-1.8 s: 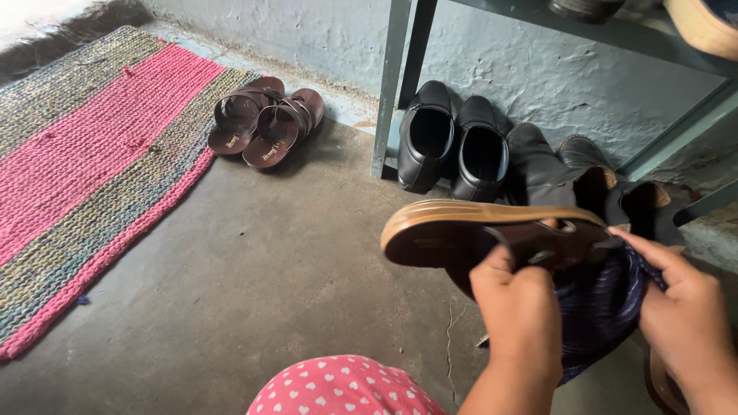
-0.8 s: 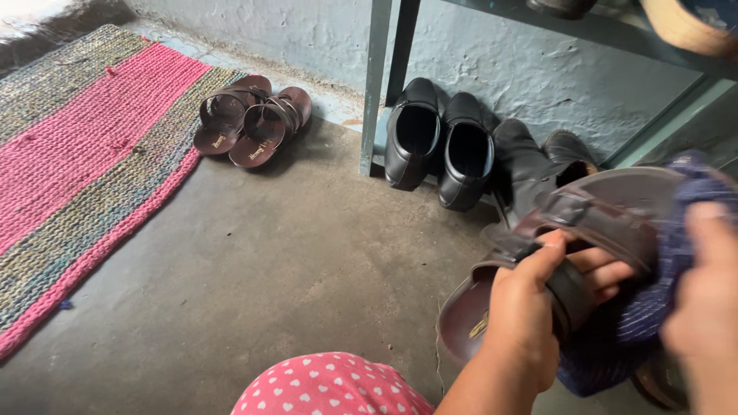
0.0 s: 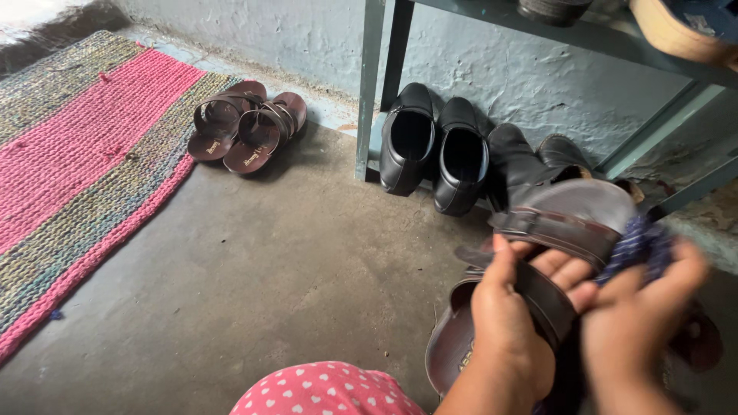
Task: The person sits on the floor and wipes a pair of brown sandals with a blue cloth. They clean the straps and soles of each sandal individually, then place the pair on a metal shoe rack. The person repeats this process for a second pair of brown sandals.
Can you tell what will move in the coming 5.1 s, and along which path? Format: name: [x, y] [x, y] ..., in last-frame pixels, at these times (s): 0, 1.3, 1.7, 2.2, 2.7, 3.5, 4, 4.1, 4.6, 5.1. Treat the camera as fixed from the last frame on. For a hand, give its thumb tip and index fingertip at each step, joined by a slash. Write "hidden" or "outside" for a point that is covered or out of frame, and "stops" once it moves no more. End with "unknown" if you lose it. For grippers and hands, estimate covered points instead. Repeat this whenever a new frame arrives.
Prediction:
brown sandal with two buckled straps: [542, 271] [479, 274] [478, 275] [475, 280] [471, 278] [479, 276] [468, 262] [468, 268] [512, 263] [564, 274]
blue striped cloth: [632, 254] [578, 321] [560, 236] [560, 230] [595, 285] [586, 258] [577, 320] [571, 314] [429, 357] [643, 305]
left hand: [491, 238]/[543, 231] [513, 243]/[537, 273] [529, 258]/[529, 236] [524, 256]/[529, 238] [513, 261]/[519, 250] [540, 265]/[562, 250] [494, 250]/[505, 228] [492, 239]/[517, 235] [617, 253]/[596, 261] [525, 220]/[542, 256]
right hand: [637, 255]/[669, 242] [577, 317]/[571, 277] [559, 299]/[557, 255] [544, 269]/[554, 222] [612, 273]/[636, 247] [599, 242]/[603, 230] [610, 304]/[610, 297] [574, 315]/[586, 293] [543, 319]/[574, 277] [602, 296]/[608, 274]

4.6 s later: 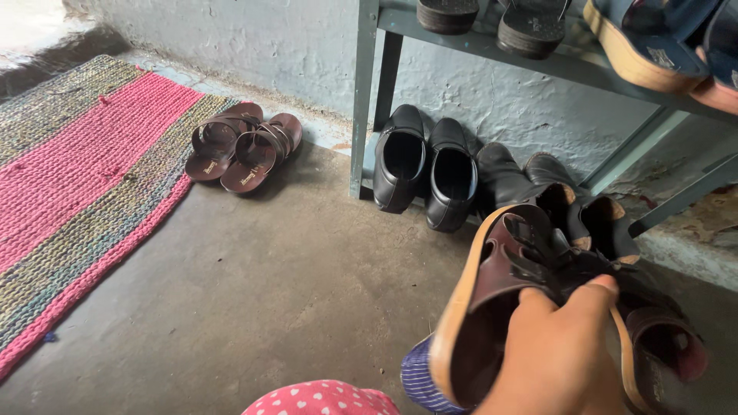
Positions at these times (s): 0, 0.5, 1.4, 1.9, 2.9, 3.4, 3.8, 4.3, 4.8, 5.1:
brown sandal with two buckled straps: [502, 282] [553, 292] [553, 276] [502, 256] [455, 232] [447, 236] [459, 235] [543, 273] [544, 264] [502, 256]
blue striped cloth: [424, 375] [630, 322] [563, 331] [531, 335] [555, 343] [546, 335] [560, 334] [586, 358] [634, 299] [562, 352]
left hand: [599, 274]/[581, 281] [513, 241]/[531, 274] [516, 242]/[559, 266] [452, 237]/[506, 231] [495, 232]/[407, 235] [499, 237]/[427, 248] [458, 230]/[449, 244] [485, 233]/[526, 242] [488, 245]/[486, 269] [514, 253]/[482, 280]
right hand: [535, 335]/[565, 294] [590, 313]/[596, 292] [542, 290]/[536, 268] [522, 354]/[519, 325] [583, 318]/[586, 275] [550, 334]/[546, 311] [574, 329]/[583, 307] [638, 331]/[647, 311] [577, 332]/[598, 294] [537, 363]/[564, 341]

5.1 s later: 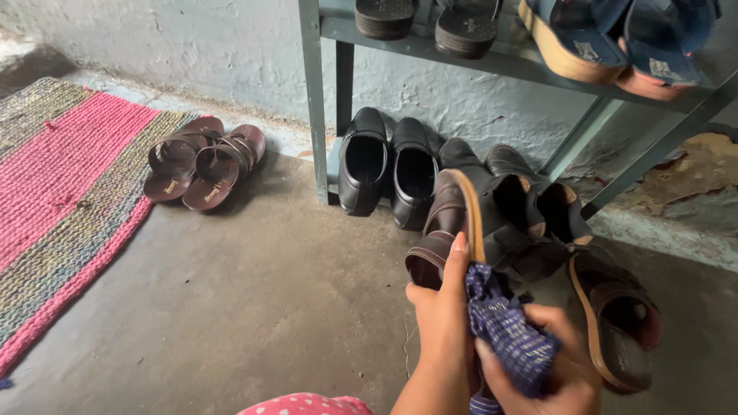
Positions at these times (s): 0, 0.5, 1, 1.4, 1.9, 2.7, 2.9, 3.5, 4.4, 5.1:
brown sandal with two buckled straps: [450, 248] [506, 276] [523, 279] [518, 279] outside outside [643, 378] [607, 330] [570, 318] [518, 355]
blue striped cloth: [507, 334] [558, 264] [591, 249] [650, 280] outside outside outside [650, 407] [620, 370] [577, 397]
left hand: [458, 244]/[437, 272] [517, 277]/[495, 265] [535, 289]/[492, 268] [529, 286]/[480, 266] unknown
right hand: [486, 348]/[509, 323] [555, 243]/[582, 233] [611, 251]/[621, 236] [725, 256]/outside outside outside outside [620, 310]/[702, 308] [643, 289]/[649, 286] [598, 313]/[603, 320]

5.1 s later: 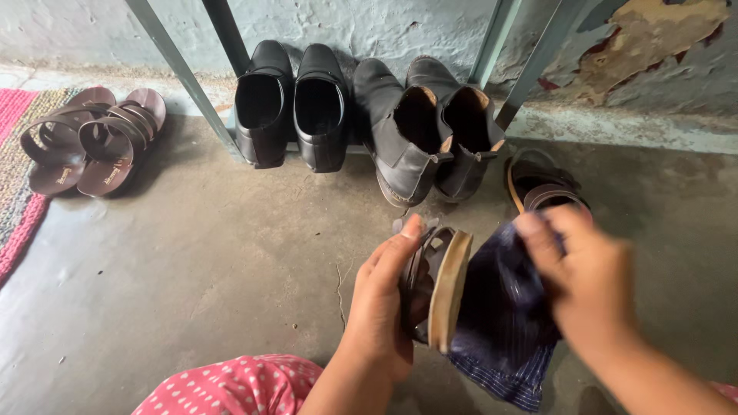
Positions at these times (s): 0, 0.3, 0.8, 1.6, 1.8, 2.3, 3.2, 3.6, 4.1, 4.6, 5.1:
brown sandal with two buckled straps: [438, 286] [430, 316] [391, 287] [381, 291] [374, 274] [342, 260] [368, 249] [384, 224] [415, 183] [345, 209] [333, 216]
blue striped cloth: [507, 317] [457, 243] [476, 286] [469, 282] [485, 296] [482, 274] [491, 296] [492, 315] [452, 323] [452, 295] [388, 278]
left hand: [410, 224]/[425, 223] [404, 238]/[431, 237] [375, 231]/[400, 229] [380, 227]/[396, 230] [334, 224]/[354, 221] [312, 257]/[331, 244] [330, 236]/[355, 234] [337, 209]/[372, 221] [353, 223]/[403, 226] [337, 227]/[361, 216] [330, 247]/[356, 236]
right hand: [522, 222]/[531, 230] [461, 302]/[446, 252] [450, 289]/[436, 255] [463, 294]/[440, 253] [469, 306]/[451, 280] [431, 310]/[429, 278] [424, 289]/[440, 240] [441, 274]/[454, 269] [445, 266]/[436, 280] [438, 262]/[437, 244] [398, 303]/[400, 248]

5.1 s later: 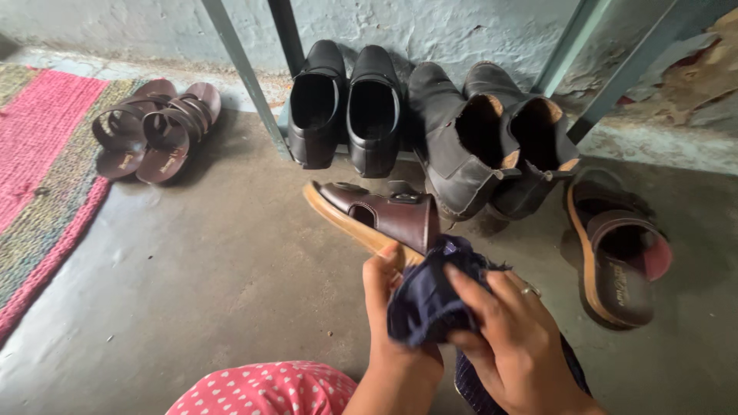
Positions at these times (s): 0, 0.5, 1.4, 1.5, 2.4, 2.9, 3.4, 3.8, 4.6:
brown sandal with two buckled straps: [386, 225] [398, 253] [364, 247] [372, 247] [458, 259] [434, 276] [475, 305] [458, 277] [417, 279]
blue striped cloth: [444, 300] [484, 271] [433, 337] [438, 336] [531, 281] [510, 350] [524, 327] [532, 341] [504, 312]
left hand: [382, 257]/[407, 247] [361, 242]/[428, 244] [335, 244]/[379, 219] [341, 245]/[383, 218] [453, 305]/[398, 240] [406, 269]/[384, 231] [427, 296]/[441, 245] [490, 282]/[467, 270] [418, 255]/[424, 260]
right hand: [453, 328]/[460, 269] [503, 278]/[494, 254] [454, 370]/[420, 343] [463, 359]/[426, 338] [512, 280]/[517, 251] [482, 290]/[508, 287] [495, 286]/[513, 229] [518, 270]/[543, 253] [466, 309]/[495, 233]

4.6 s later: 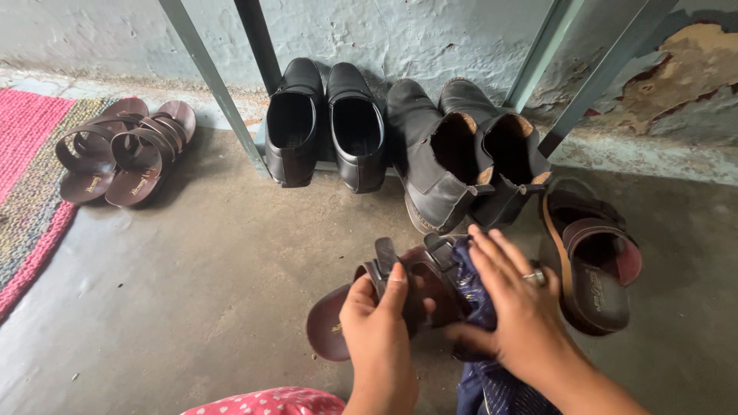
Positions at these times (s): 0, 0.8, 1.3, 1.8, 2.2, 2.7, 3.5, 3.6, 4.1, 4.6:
brown sandal with two buckled straps: [398, 294] [430, 286] [360, 278] [372, 286] [381, 288] [381, 288] [380, 292] [380, 287] [387, 298] [376, 277]
blue striped cloth: [484, 323] [490, 314] [469, 329] [485, 351] [463, 314] [479, 331] [491, 318] [489, 310] [512, 319] [491, 334]
left hand: [398, 270]/[405, 274] [384, 303]/[397, 289] [368, 299]/[380, 283] [347, 241]/[327, 225] [357, 246]/[350, 255] [360, 236]/[345, 248] [370, 239]/[343, 247] [373, 240]/[344, 243] [376, 247]/[345, 244] [393, 308]/[339, 236]
right hand: [447, 322]/[472, 245] [485, 287]/[499, 271] [471, 317]/[479, 299] [397, 405]/[406, 343] [342, 343]/[339, 287] [423, 379]/[409, 334] [428, 358]/[413, 326] [412, 331]/[400, 305] [501, 368]/[474, 350] [401, 381]/[384, 332]

